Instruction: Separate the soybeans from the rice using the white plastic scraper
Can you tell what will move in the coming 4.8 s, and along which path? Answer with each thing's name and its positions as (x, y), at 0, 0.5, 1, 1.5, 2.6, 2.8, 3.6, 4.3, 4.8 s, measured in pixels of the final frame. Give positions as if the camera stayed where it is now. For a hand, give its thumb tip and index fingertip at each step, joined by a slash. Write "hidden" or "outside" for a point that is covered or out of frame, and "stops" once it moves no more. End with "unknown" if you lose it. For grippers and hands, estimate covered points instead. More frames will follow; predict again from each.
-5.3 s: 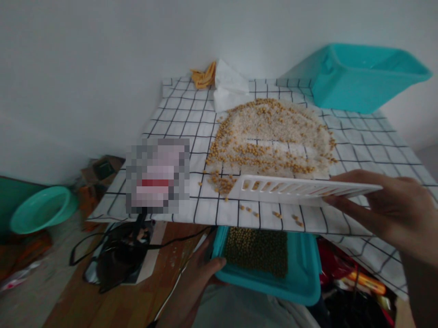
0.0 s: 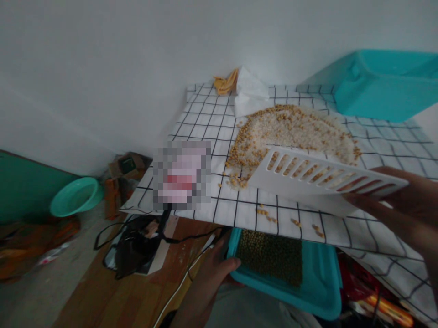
white slotted plastic scraper: (322, 182) (325, 188) (317, 182) (316, 192) (311, 182) (317, 184) (311, 194) (316, 178) (324, 176)
left hand: (240, 259)/(238, 228) (241, 247)/(240, 234) (241, 250)/(240, 233) (240, 258)/(237, 227) stops
right hand: (354, 202)/(348, 184) (356, 206)/(349, 191) (352, 200)/(344, 189) (347, 204)/(344, 195) (341, 199)/(339, 190) (347, 202)/(344, 194) (343, 201)/(339, 196) (343, 196)/(341, 187) (352, 193)/(349, 181)

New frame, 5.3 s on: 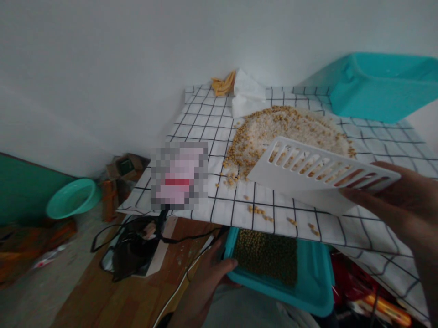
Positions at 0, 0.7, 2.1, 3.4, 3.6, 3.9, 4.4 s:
white slotted plastic scraper: (320, 176) (312, 187) (291, 175) (289, 177) (293, 175) (289, 174) (285, 179)
shallow teal tray of beans: (279, 264) (278, 264) (277, 264) (275, 259) stops
left hand: (237, 259)/(234, 230) (237, 260)/(234, 230) (235, 260)/(233, 231) (230, 263)/(230, 233) stops
right hand: (343, 193)/(342, 182) (340, 200)/(338, 192) (319, 188)/(318, 181) (318, 190)/(315, 180) (320, 186)/(313, 178) (316, 185)/(310, 177) (314, 192)/(311, 182)

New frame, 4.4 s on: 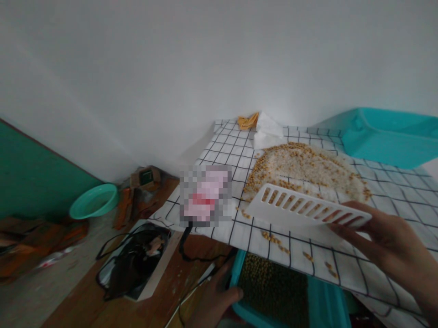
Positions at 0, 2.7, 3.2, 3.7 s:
shallow teal tray of beans: (288, 296) (271, 287) (276, 288) (277, 288)
left hand: (241, 291)/(241, 258) (228, 278)/(228, 258) (231, 279)/(231, 260) (235, 279)/(233, 255)

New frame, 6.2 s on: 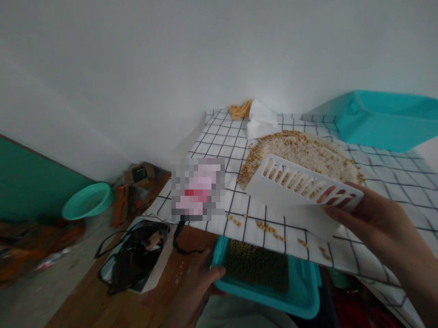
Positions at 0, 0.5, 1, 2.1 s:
white slotted plastic scraper: (301, 194) (304, 193) (293, 193) (307, 186)
left hand: (224, 266)/(225, 253) (221, 265)/(221, 245) (221, 263)/(219, 245) (223, 261)/(222, 238)
right hand: (325, 208)/(320, 198) (326, 205)/(322, 196) (318, 207)/(315, 203) (329, 198)/(325, 189)

